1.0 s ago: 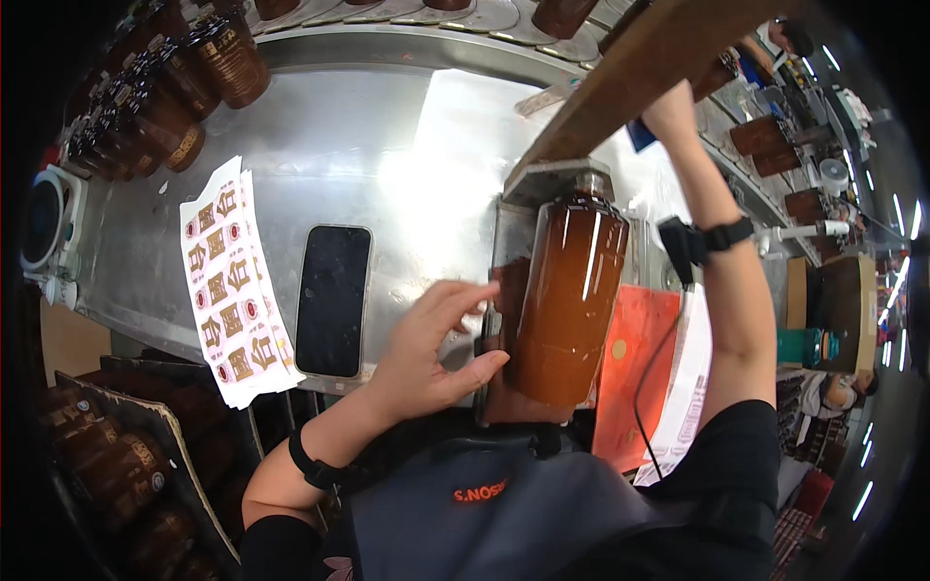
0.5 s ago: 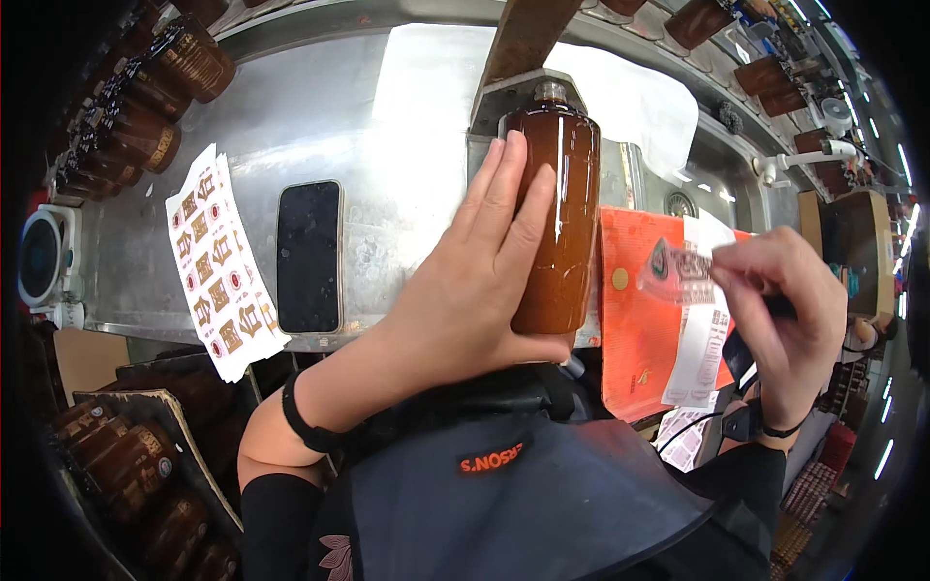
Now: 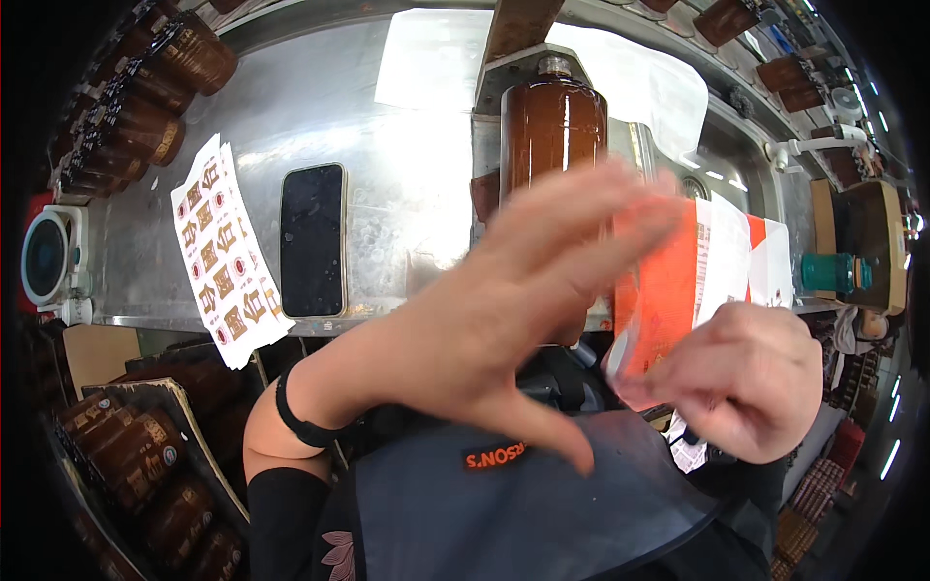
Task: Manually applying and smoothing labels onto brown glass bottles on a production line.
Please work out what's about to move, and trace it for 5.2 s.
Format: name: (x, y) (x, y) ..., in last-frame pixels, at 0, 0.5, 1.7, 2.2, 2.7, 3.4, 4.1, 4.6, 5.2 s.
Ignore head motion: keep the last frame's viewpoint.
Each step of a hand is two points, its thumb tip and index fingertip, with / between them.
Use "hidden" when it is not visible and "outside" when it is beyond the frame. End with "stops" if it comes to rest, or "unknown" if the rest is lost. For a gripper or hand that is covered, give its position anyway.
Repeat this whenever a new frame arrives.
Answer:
translucent label strip with green round emblem: (625, 356) (574, 296) (559, 260) (560, 259) (564, 259) (568, 258) (546, 255) stops
blue plastic scraper: (693, 433) (686, 374) (659, 330) (650, 325) (638, 316) (635, 311) (627, 319) stops
left hand: (582, 381)/(637, 161) (499, 315)/(490, 300) (506, 257)/(496, 255) (506, 254)/(497, 253) (510, 249)/(499, 254) (510, 252)/(500, 250) (555, 257)/(493, 139) (550, 257)/(492, 141) (537, 312)/(483, 139)
right hand: (667, 384)/(664, 368) (655, 303)/(670, 293) (627, 255)/(631, 259) (618, 251)/(622, 255) (608, 247)/(609, 247) (605, 244)/(604, 247) (581, 248)/(566, 201) (580, 248)/(559, 205) (575, 238)/(555, 205)

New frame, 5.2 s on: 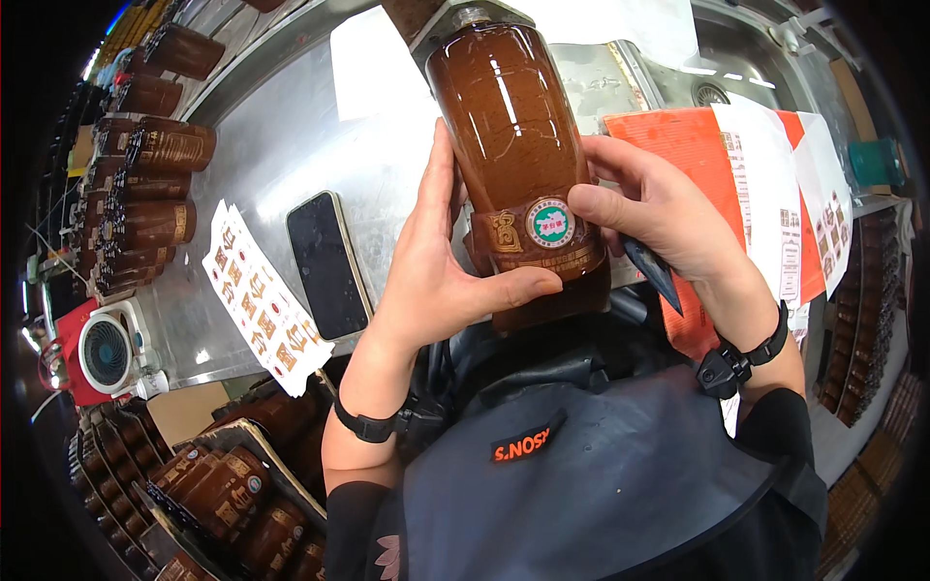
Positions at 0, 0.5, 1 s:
translucent label strip with green round emblem: (546, 224) (560, 220) (575, 213)
left hand: (553, 286)/(445, 121) (557, 281)/(462, 122) (528, 221)/(464, 123)
right hand: (567, 196)/(549, 162) (571, 208)/(552, 157) (588, 203)/(574, 152)

